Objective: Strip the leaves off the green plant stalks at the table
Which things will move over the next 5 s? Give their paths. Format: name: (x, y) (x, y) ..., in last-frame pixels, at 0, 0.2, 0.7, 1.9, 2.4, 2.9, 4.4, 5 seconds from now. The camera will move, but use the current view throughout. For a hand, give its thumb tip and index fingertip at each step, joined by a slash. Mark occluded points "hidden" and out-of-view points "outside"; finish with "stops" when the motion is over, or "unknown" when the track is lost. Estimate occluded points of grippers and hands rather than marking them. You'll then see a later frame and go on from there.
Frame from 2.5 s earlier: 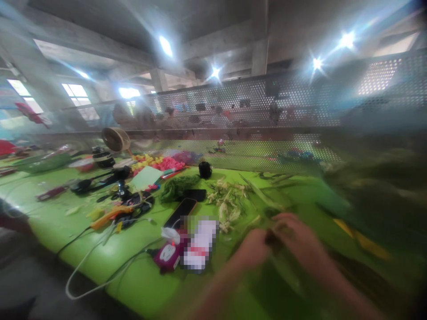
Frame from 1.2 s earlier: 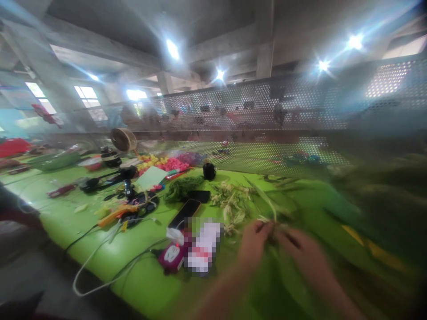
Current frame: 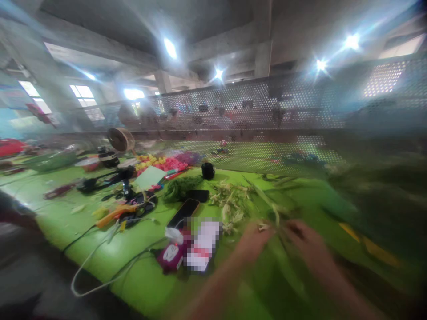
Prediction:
left hand: (278, 230)/(276, 232) (277, 230)/(275, 234) (284, 240)/(284, 245) (269, 222)/(270, 230) (273, 227)/(270, 232) (279, 232)/(276, 235) unknown
right hand: (284, 228)/(283, 232) (285, 227)/(283, 230) (286, 226)/(286, 230) (283, 225)/(284, 228) (281, 232)/(281, 240) (283, 226)/(284, 231) (280, 235)/(276, 233) (288, 223)/(286, 219)

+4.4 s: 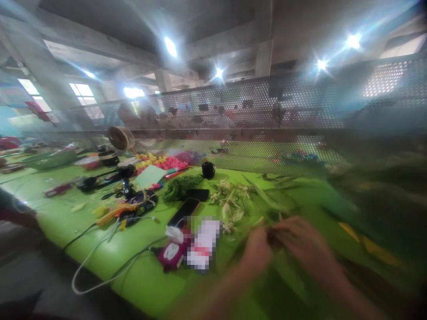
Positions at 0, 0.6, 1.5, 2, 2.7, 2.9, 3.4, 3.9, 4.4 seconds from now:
right hand: (281, 234)/(277, 232) (289, 223)/(286, 219) (285, 228)/(284, 233) (284, 230)/(282, 232) (289, 228)/(285, 224) (281, 235)/(275, 228) (284, 232)/(282, 232) (282, 236)/(275, 236) (284, 230)/(282, 231)

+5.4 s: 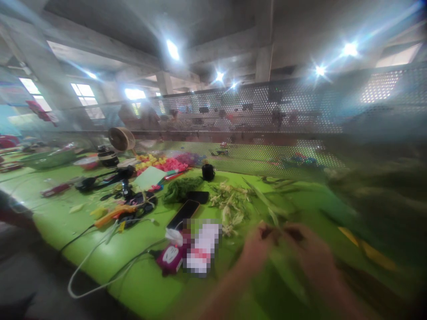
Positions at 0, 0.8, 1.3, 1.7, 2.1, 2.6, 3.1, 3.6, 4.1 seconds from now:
left hand: (280, 233)/(279, 238) (274, 229)/(272, 236) (274, 232)/(275, 236) (272, 230)/(272, 234) (272, 230)/(271, 234) (267, 226)/(266, 234) (277, 241)/(282, 243) (275, 235)/(276, 239) (275, 238)/(275, 241)
right hand: (284, 233)/(283, 232) (280, 236)/(281, 235) (284, 233)/(283, 232) (284, 231)/(285, 230) (278, 235)/(275, 237) (284, 231)/(281, 229) (284, 233)/(281, 233) (285, 229)/(287, 231) (283, 231)/(280, 230)

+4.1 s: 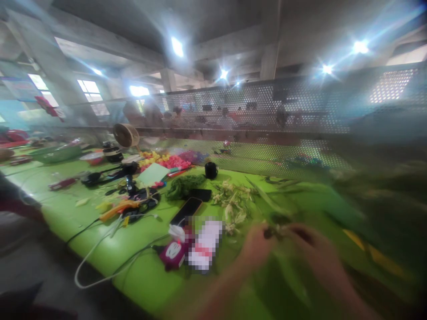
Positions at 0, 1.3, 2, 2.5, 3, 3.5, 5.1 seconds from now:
green plant stalk with long narrow leaves: (278, 233) (281, 238) (281, 238) (280, 240) (279, 240) (280, 238) (283, 243)
left hand: (278, 238)/(278, 241) (277, 247)/(281, 246) (278, 246)/(280, 244) (280, 247)/(281, 245) (278, 248)/(278, 245) (282, 243)/(282, 242) (288, 259)/(286, 260)
right hand: (287, 231)/(284, 230) (288, 244)/(285, 246) (283, 239)/(281, 240) (282, 239)/(282, 243) (281, 240)/(280, 244) (286, 235)/(284, 237) (287, 236)/(286, 239)

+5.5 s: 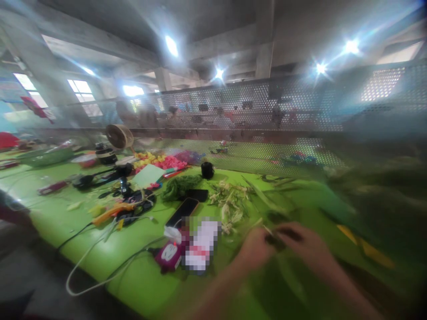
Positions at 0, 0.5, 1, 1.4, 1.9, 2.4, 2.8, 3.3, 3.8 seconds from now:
left hand: (284, 247)/(286, 249) (285, 247)/(283, 252) (286, 240)/(288, 246) (280, 234)/(278, 239) (275, 225)/(271, 233) (279, 230)/(274, 238) (281, 234)/(276, 243) (282, 246)/(279, 253) (285, 241)/(285, 244)
right hand: (281, 234)/(275, 232) (282, 237)/(282, 241) (283, 229)/(284, 234) (286, 229)/(288, 237) (281, 232)/(279, 240) (282, 229)/(280, 232) (287, 226)/(286, 232) (283, 233)/(281, 236) (288, 224)/(286, 220)

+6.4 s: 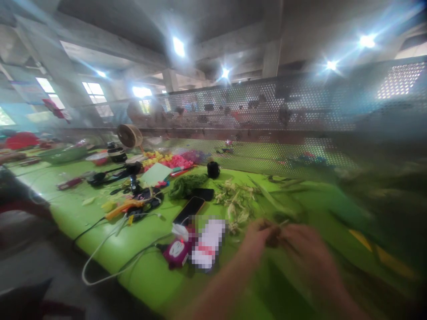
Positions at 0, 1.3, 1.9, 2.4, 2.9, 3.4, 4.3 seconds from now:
green plant stalk with long narrow leaves: (278, 231) (279, 232) (283, 231) (283, 232) (286, 235) stops
left hand: (282, 229)/(275, 232) (277, 222)/(275, 230) (283, 234)/(284, 235) (281, 231)/(282, 238) (283, 232)/(282, 236) (284, 230)/(283, 232) (288, 238)/(288, 238)
right hand: (282, 242)/(278, 239) (288, 234)/(289, 239) (290, 233)/(290, 238) (292, 232)/(291, 236) (294, 231)/(292, 234) (289, 233)/(286, 234) (291, 231)/(289, 234)

